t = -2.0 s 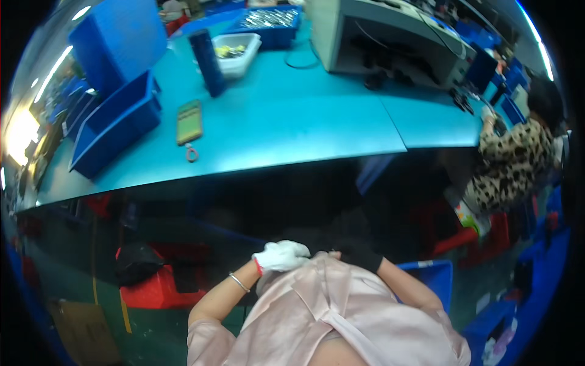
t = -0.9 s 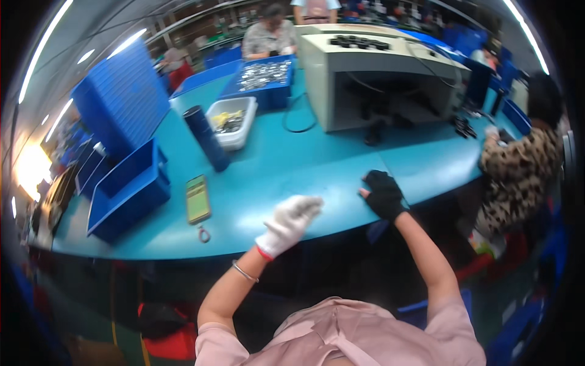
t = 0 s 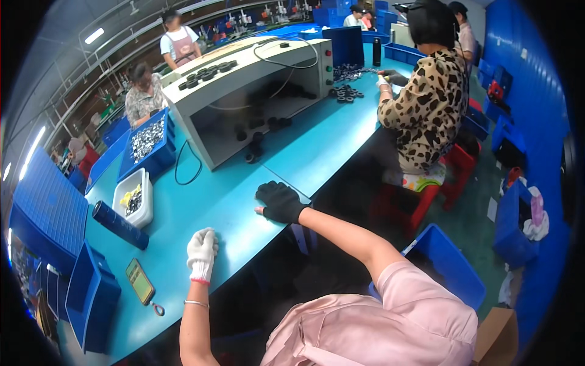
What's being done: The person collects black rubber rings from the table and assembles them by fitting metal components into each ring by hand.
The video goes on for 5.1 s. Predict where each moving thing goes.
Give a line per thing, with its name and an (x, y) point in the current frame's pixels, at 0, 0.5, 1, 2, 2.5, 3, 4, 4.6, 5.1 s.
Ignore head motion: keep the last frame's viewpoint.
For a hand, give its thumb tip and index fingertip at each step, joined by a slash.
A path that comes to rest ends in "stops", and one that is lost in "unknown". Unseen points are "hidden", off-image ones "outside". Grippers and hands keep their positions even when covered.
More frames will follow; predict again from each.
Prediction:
left hand: (213, 230)/(214, 231) (214, 215)/(215, 219) (194, 213)/(207, 213) (205, 220)/(213, 228) (211, 213)/(225, 218) (216, 208)/(230, 216) (209, 210)/(220, 213) (198, 215)/(191, 206) (195, 215)/(186, 204)
right hand: (260, 210)/(261, 197) (244, 206)/(245, 195) (195, 224)/(193, 219) (200, 227)/(197, 225) (207, 216)/(205, 218) (210, 209)/(210, 214) (207, 207)/(205, 207) (201, 212)/(199, 204) (195, 224)/(200, 229)

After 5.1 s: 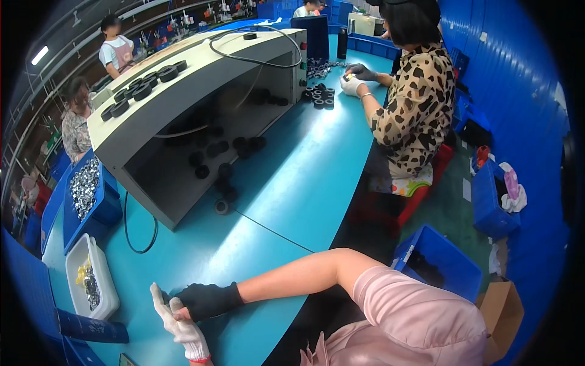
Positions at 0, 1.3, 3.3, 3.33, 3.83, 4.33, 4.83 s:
left hand: (173, 303)/(154, 286) (194, 289)/(171, 279) (217, 293)/(198, 285) (220, 295)/(199, 285) (219, 293)/(200, 283) (227, 292)/(205, 278) (224, 287)/(205, 274)
right hand: (179, 319)/(186, 317) (207, 280)/(203, 274) (210, 280)/(206, 275) (211, 281)/(206, 276) (208, 280)/(207, 276) (200, 251)/(193, 242) (165, 320)/(150, 312)

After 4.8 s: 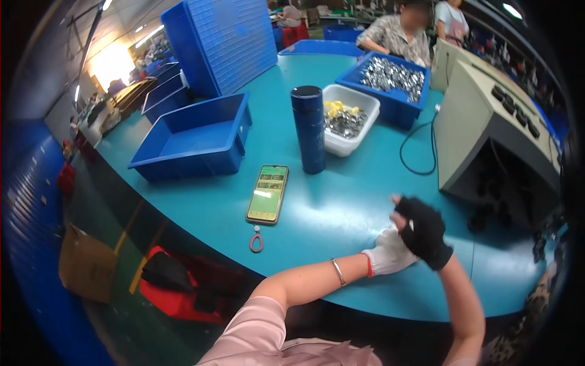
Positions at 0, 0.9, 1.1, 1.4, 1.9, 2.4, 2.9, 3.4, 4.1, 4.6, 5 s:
black rubber ring with metal insert: (476, 225) (476, 225) (476, 225) (476, 225) (476, 225) (476, 225) (476, 225) (476, 225) (476, 225) (465, 221) (457, 218)
left hand: (421, 252)/(423, 231) (411, 259)/(414, 249) (408, 260)/(411, 249) (405, 261)/(407, 250) (402, 257)/(404, 248) (415, 260)/(424, 237) (416, 258)/(424, 236) (416, 261)/(424, 238) (414, 259)/(424, 236) (416, 256)/(424, 237) (416, 239)/(422, 227)
right hand: (394, 216)/(396, 200) (399, 237)/(396, 228) (395, 237)/(393, 228) (394, 237)/(392, 227) (393, 234)/(392, 225) (519, 149)/(518, 143) (509, 123)/(510, 118) (438, 248)/(446, 236) (448, 243)/(454, 234) (448, 222)/(457, 212) (446, 227)/(455, 219)

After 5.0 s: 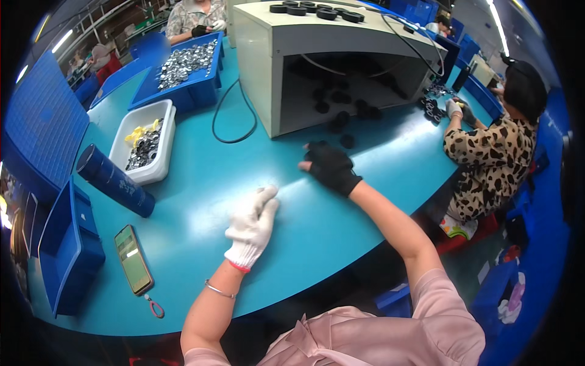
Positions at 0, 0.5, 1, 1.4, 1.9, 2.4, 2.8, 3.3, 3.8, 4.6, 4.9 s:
black rubber ring with metal insert: (309, 152) (259, 201) (252, 202) (259, 189) (265, 196) (265, 196) (268, 196) (272, 199) (272, 195) (278, 182) (278, 182)
black rubber ring: (347, 141) (347, 141) (347, 141) (347, 141) (347, 141) (339, 128) (323, 153) stops
black rubber ring: hidden hidden hidden hidden hidden hidden hidden hidden (307, 181) (295, 186) (298, 186)
left hand: (276, 203)/(274, 189) (256, 189)/(255, 180) (249, 183)/(256, 183) (249, 186)/(256, 176) (255, 189)/(260, 182) (259, 194)/(258, 182) (261, 195)/(258, 184) (265, 198)/(263, 188) (265, 193)/(263, 182) (262, 190)/(262, 182) (251, 185)/(248, 177)
right hand: (306, 166)/(311, 152) (261, 220)/(255, 187) (313, 145)/(315, 128) (266, 205)/(260, 177) (266, 211)/(262, 184) (338, 136)/(346, 124) (325, 129)/(328, 121) (337, 103)/(339, 87) (308, 198)/(310, 163) (300, 196)/(298, 176) (299, 198)/(299, 171)

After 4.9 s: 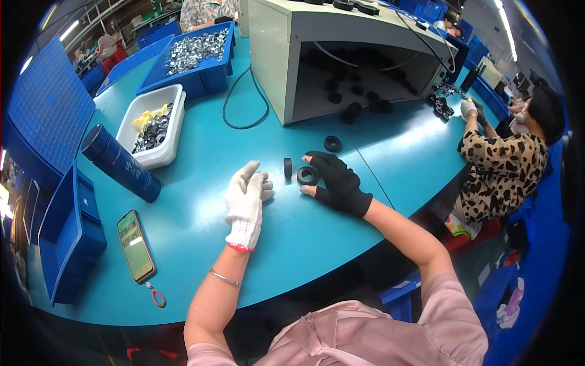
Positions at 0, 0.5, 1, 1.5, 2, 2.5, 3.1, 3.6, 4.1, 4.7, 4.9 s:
black rubber ring with metal insert: (288, 168) (277, 159) (299, 148) (319, 138) hidden hidden hidden hidden hidden hidden hidden
left hand: (260, 173)/(257, 165) (262, 173)/(258, 165) (259, 174)/(257, 165) (276, 182)/(272, 171) (280, 184)/(276, 173) (283, 187)/(280, 176) stops
right hand: (309, 188)/(310, 161) (288, 170)/(278, 157) (285, 184)/(281, 165) (303, 168)/(303, 155) stops

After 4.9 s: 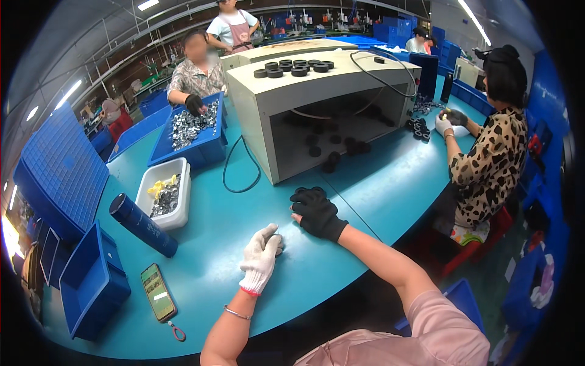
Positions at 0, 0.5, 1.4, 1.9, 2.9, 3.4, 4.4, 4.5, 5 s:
right hand: (298, 217)/(296, 209) (296, 216)/(297, 208) (296, 215)/(295, 206) (295, 67)/(287, 63) (275, 62)/(284, 48) (211, 113)/(206, 108) (376, 219)/(379, 208) stops

